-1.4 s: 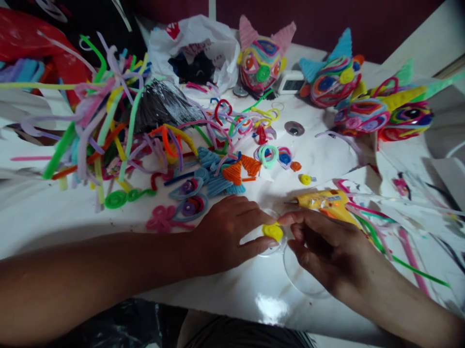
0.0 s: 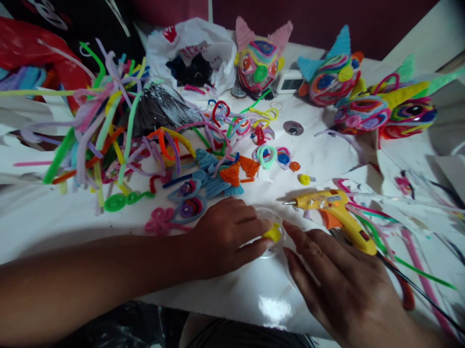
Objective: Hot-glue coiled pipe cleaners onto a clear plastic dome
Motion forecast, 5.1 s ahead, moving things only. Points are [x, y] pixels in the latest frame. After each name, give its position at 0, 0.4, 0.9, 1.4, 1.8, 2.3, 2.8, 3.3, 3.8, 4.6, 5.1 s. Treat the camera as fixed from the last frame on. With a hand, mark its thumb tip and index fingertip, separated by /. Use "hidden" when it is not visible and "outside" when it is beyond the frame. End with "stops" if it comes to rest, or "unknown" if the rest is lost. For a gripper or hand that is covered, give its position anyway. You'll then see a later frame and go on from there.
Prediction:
left hand: [272, 241]/[271, 230] [271, 239]/[271, 229] [273, 241]/[271, 226] [263, 236]/[265, 233] [265, 237]/[265, 233] [265, 245]/[275, 241] [265, 257]/[272, 242] [267, 273]/[272, 245] [265, 273]/[272, 247] [265, 263]/[271, 246] [261, 254]/[270, 246]
right hand: [300, 259]/[286, 232] [289, 251]/[277, 230] [287, 246]/[276, 233] [288, 249]/[278, 232] [289, 248]/[276, 235] [288, 244]/[274, 235] [288, 245]/[276, 236] [292, 250]/[276, 232] [299, 245]/[285, 231] [289, 241]/[276, 230] [276, 259]/[281, 225]

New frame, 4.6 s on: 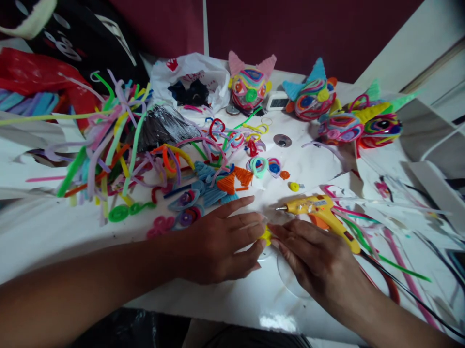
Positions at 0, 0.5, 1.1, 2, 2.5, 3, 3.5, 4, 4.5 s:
yellow hot glue gun: [323, 211] [323, 211] [323, 211] [325, 210] [332, 209] [331, 216] [329, 225] stops
left hand: [260, 264]/[264, 248] [255, 255]/[264, 248] [254, 253]/[266, 246] [255, 253]/[267, 243] [255, 253]/[266, 243] [256, 255]/[265, 242] [254, 259]/[265, 242] [251, 260]/[263, 242] [257, 256]/[262, 243]
right hand: [280, 243]/[268, 233] [270, 260]/[273, 229] [267, 243]/[260, 224] [333, 224]/[330, 220] [333, 232]/[332, 222] unknown

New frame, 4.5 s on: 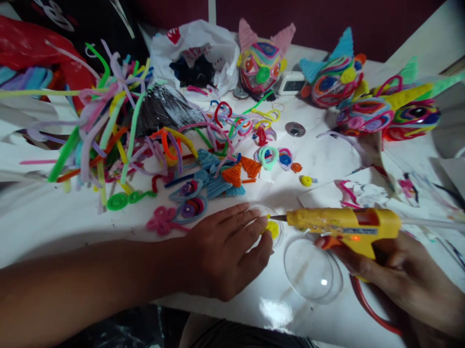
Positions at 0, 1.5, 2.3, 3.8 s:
yellow hot glue gun: [349, 228] [350, 230] [351, 233] [357, 236]
left hand: [264, 255]/[270, 241] [272, 229]/[270, 218] stops
right hand: [336, 250]/[362, 276] [335, 252]/[330, 248] [338, 258]/[330, 245] [343, 257]/[333, 238]

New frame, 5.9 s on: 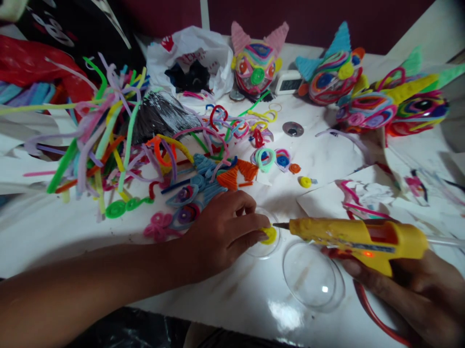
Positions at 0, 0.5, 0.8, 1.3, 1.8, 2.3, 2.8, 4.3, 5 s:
left hand: [264, 232]/[268, 225] [262, 234]/[268, 225] [262, 233]/[268, 226] [263, 235]/[271, 226] [263, 235]/[269, 227] [261, 233]/[269, 229] [261, 235]/[267, 230] [256, 227]/[266, 228] [254, 224]/[268, 224]

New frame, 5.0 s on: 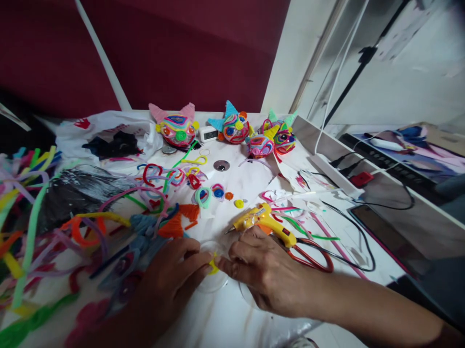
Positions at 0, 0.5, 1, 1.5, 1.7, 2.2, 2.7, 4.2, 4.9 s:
left hand: [201, 264]/[212, 259] [199, 264]/[212, 258] [201, 266]/[211, 264] [204, 271]/[212, 265] [204, 271]/[212, 265] [202, 270]/[212, 265] [203, 270]/[211, 265] [206, 274]/[210, 268] [207, 275]/[208, 270]
right hand: [235, 276]/[214, 264] [232, 278]/[210, 265] [235, 284]/[213, 278] [242, 281]/[212, 274] [242, 281]/[217, 276] [238, 275]/[221, 271] [230, 280]/[216, 271] [231, 277]/[222, 275] [237, 276]/[221, 274]

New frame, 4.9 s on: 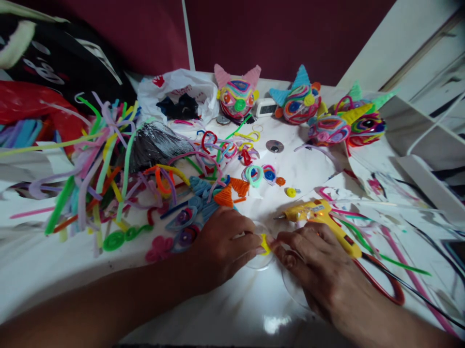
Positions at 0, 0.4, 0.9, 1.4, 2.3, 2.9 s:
right hand: [292, 262]/[272, 253] [295, 264]/[273, 249] [289, 264]/[268, 251] [289, 267]/[273, 257] [288, 267]/[272, 263] [287, 270]/[271, 261]

